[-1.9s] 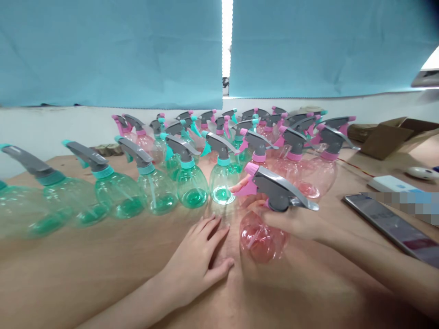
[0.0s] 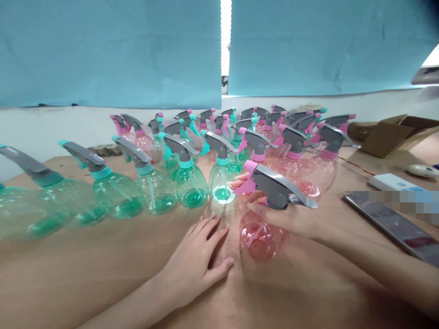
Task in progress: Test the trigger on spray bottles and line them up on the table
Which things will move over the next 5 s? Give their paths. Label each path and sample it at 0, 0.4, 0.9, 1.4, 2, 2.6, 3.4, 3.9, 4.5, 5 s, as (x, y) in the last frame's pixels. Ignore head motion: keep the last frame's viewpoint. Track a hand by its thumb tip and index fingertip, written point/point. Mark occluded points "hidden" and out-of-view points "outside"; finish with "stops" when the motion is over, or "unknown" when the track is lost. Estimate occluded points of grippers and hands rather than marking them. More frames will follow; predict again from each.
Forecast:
right hand: (256, 207)/(253, 205) (253, 207)/(253, 208) (254, 206)/(249, 202) (256, 207)/(256, 211) (260, 208)/(255, 207) (261, 206)/(260, 206) (258, 206)/(256, 207) (253, 205)/(251, 202) (251, 205)/(236, 198) (260, 207)/(262, 212)

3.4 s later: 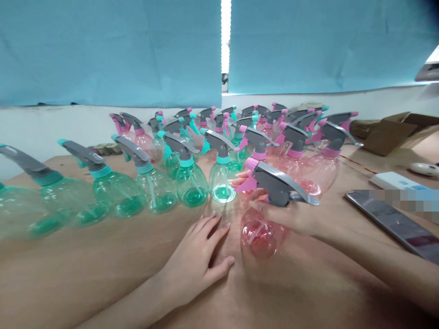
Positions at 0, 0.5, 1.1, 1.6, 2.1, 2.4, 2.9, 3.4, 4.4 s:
right hand: (258, 204)/(257, 205) (254, 204)/(251, 201) (252, 204)/(237, 197) (260, 206)/(263, 210) (260, 207)/(256, 208) (253, 207)/(232, 186) (252, 203)/(235, 185) (253, 205)/(237, 189) (260, 208)/(258, 212)

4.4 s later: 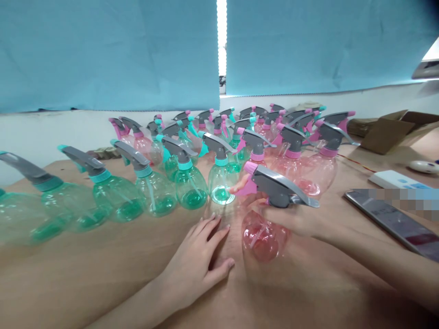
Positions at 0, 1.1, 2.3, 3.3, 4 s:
pink spray bottle: (268, 220) (262, 217) (379, 155) (332, 164) (338, 169)
left hand: (231, 261)/(231, 229) (232, 261)/(230, 229) (316, 247)/(311, 221) (336, 238)/(329, 215) (283, 253)/(284, 229)
right hand: (258, 210)/(257, 214) (244, 216)/(248, 209) (381, 166)/(379, 147) (346, 166)/(340, 149) (288, 222)/(279, 213)

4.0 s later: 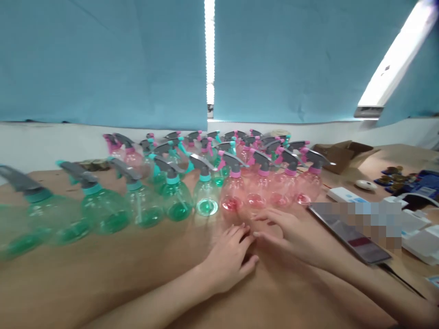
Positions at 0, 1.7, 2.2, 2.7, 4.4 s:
green spray bottle: hidden hidden hidden (111, 297) (231, 226)
right hand: (259, 231)/(253, 223) (45, 285)/(54, 248) (37, 298)/(48, 254) (65, 304)/(101, 236) (229, 218)/(217, 212)

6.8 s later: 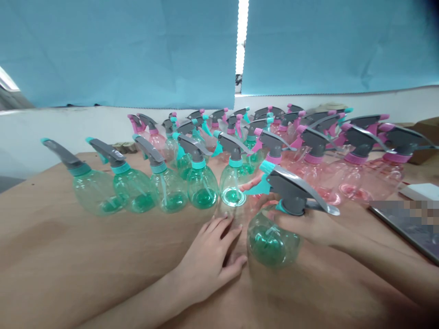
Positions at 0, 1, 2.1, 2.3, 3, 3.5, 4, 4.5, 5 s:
right hand: (268, 216)/(258, 210) (266, 213)/(254, 204) (264, 208)/(260, 205) (264, 207)/(261, 208) (263, 207)/(262, 210) (269, 212)/(261, 203) (272, 212)/(265, 210) (268, 210)/(260, 206) (266, 205)/(263, 207)

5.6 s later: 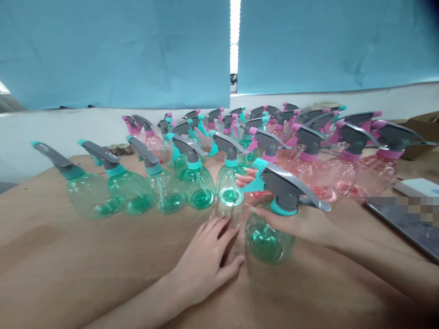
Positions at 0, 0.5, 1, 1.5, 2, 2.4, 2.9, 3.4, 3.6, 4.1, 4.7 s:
right hand: (253, 207)/(239, 183) (255, 208)/(242, 199) (256, 208)/(243, 196) (259, 212)/(251, 207) (251, 216)/(233, 192) (252, 216)/(244, 212) (252, 217)/(239, 204) (251, 216)/(242, 208) (252, 216)/(241, 207) (256, 214)/(252, 210) (253, 217)/(246, 209)

